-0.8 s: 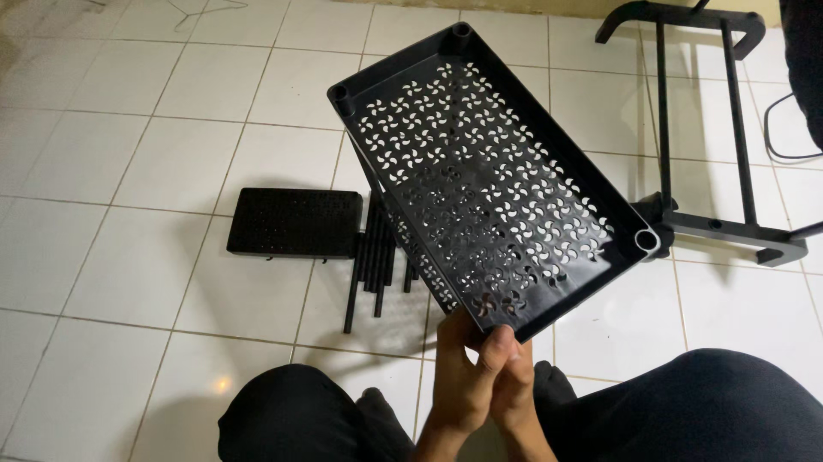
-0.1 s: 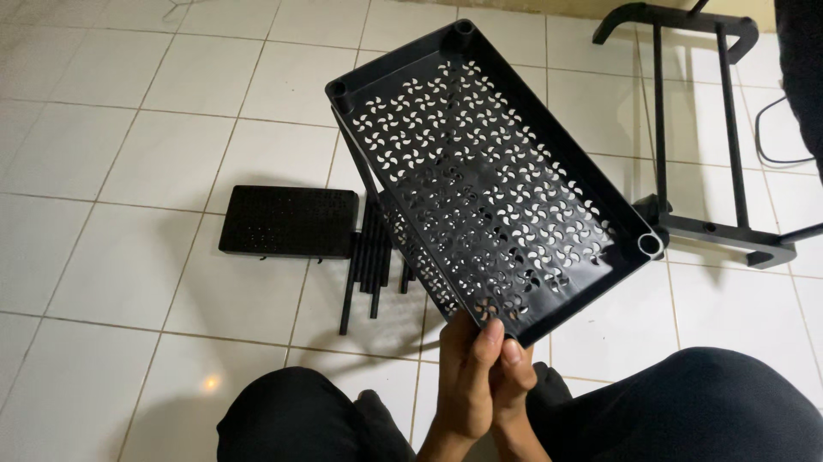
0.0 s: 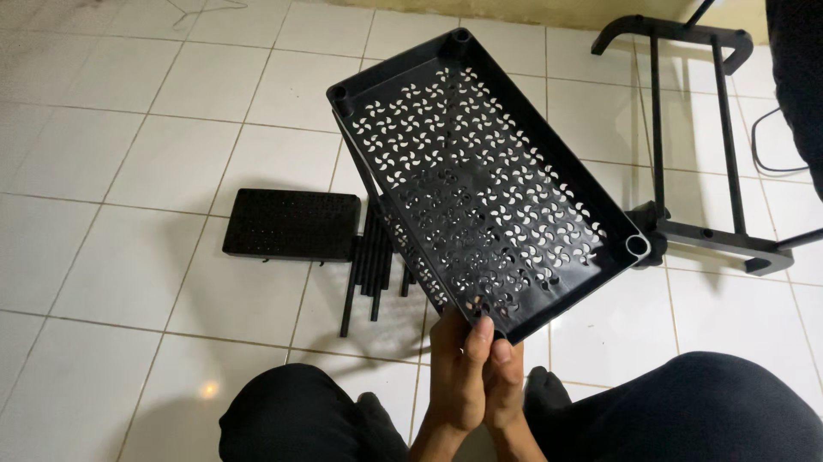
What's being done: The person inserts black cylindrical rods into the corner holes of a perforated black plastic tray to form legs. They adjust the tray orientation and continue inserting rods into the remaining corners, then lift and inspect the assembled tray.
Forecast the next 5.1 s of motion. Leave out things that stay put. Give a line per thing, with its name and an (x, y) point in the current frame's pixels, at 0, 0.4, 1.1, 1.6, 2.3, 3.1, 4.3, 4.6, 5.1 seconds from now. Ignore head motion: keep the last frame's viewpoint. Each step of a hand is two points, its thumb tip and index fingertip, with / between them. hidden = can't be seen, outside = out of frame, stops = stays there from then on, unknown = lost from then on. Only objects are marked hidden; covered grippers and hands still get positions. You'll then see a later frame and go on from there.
black perforated tray rack with rod legs: (478, 195) (455, 196) (453, 201) (430, 218) (481, 211) (427, 200) (421, 204) (479, 194) (515, 178)
left hand: (480, 319)/(498, 302) (394, 286)/(417, 331) (365, 310)/(397, 286) (301, 303)/(343, 290) (380, 382)/(364, 309) (349, 322)/(382, 312) (240, 326)/(295, 295) (276, 305)/(331, 282) (336, 168)/(377, 191)
right hand: (508, 344)/(486, 308) (610, 318)/(593, 288) (597, 298)/(566, 260) (509, 354)/(487, 295) (439, 367)/(468, 303) (555, 215)/(606, 177) (554, 247)/(552, 224) (611, 255)/(616, 223) (602, 264)/(600, 251)

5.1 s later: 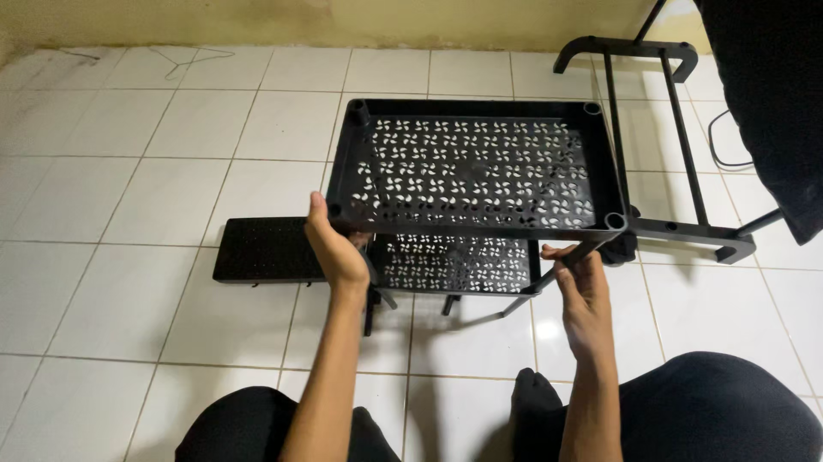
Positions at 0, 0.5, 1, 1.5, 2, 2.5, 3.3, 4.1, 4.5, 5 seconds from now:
black perforated tray rack with rod legs: (469, 193) (440, 186) (436, 195) (438, 196) (442, 199) (443, 200) (442, 206) (432, 200) (429, 204) (442, 207)
left hand: (310, 192)/(349, 210) (325, 188)/(285, 174) (538, 304)/(539, 258) (534, 311)/(542, 269) (538, 328)/(525, 279) (531, 314)/(522, 288) (501, 308)/(493, 307) (583, 280)/(555, 211) (604, 241)/(558, 169) (612, 220)/(545, 135)
right hand: (557, 264)/(554, 253) (520, 284)/(513, 276) (515, 317)/(507, 310) (509, 324)/(500, 313) (556, 300)/(519, 293) (552, 306)/(529, 285) (556, 308)/(509, 279) (518, 314)/(492, 291) (491, 337)/(485, 309) (477, 325)/(476, 306)

